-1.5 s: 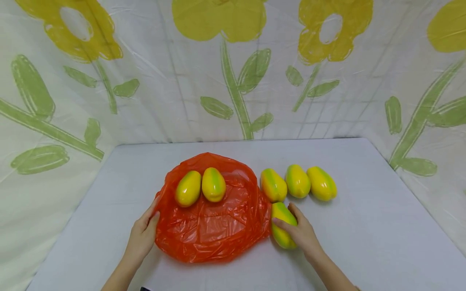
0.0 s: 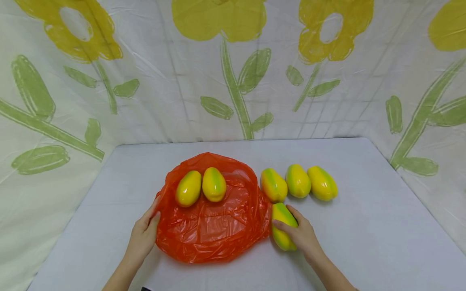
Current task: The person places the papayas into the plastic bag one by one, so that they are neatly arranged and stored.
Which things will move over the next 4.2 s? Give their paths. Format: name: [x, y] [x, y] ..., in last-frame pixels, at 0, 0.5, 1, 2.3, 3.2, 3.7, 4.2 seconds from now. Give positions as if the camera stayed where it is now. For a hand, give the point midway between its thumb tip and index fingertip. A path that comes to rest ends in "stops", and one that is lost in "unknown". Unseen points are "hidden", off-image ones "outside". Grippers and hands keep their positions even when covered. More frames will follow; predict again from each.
yellow-green papaya: [285, 226] [287, 226] [290, 219] [274, 208] [257, 207] [251, 197] [243, 193]
right hand: [278, 213] [281, 210] [284, 204] [268, 193] [252, 191] [245, 183] [236, 179]

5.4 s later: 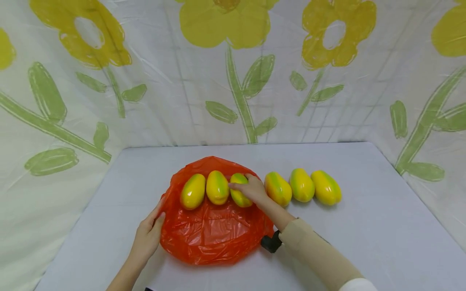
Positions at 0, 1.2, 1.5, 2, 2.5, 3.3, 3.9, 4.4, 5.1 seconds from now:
right hand: [235, 179] [234, 176] [234, 178] [237, 182] [238, 187] [264, 182] [290, 171] [313, 163] unknown

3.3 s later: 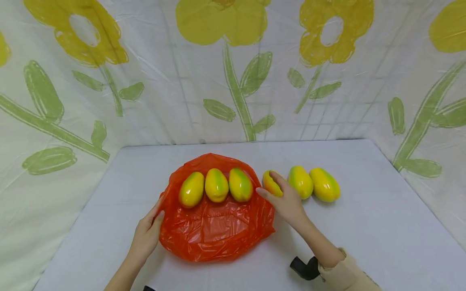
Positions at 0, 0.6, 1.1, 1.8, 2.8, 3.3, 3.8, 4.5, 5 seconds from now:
right hand: [262, 180] [289, 169] [311, 161] unknown

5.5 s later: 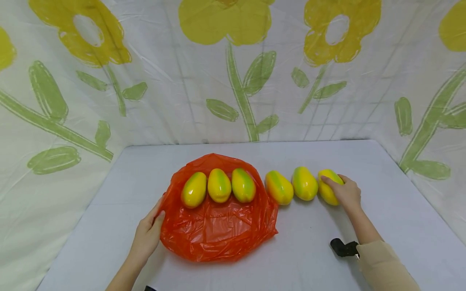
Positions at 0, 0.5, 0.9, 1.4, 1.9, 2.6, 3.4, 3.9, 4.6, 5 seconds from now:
yellow-green papaya: [331, 188] [336, 186] [335, 182] [330, 178] [315, 180] [291, 185] [267, 193] [235, 210] [204, 225] [201, 226]
right hand: [330, 176] [335, 174] [334, 171] [327, 166] [312, 166] [287, 172] [261, 178] [229, 194] [197, 210] [195, 212]

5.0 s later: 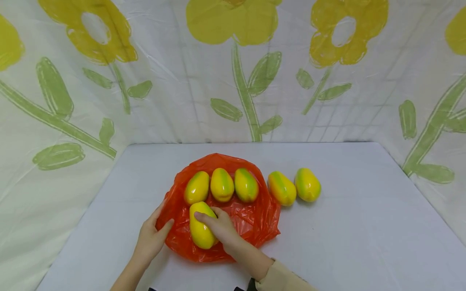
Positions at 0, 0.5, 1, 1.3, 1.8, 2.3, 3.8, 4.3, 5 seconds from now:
yellow-green papaya: [204, 226] [198, 231] [194, 230] [192, 228] [190, 225] stops
right hand: [198, 211] [191, 218] [186, 217] [187, 214] [186, 213] [187, 211] [234, 190] [276, 171] [313, 161]

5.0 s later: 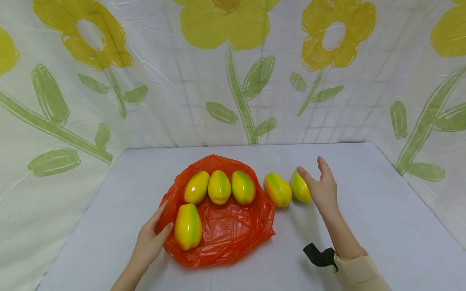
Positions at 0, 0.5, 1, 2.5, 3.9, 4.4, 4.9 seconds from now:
yellow-green papaya: [302, 186] [302, 186] [302, 186] [302, 185] [298, 177] [287, 176] [270, 183]
right hand: [308, 162] [307, 166] [303, 171] [299, 177] [297, 166] [285, 165] [267, 172]

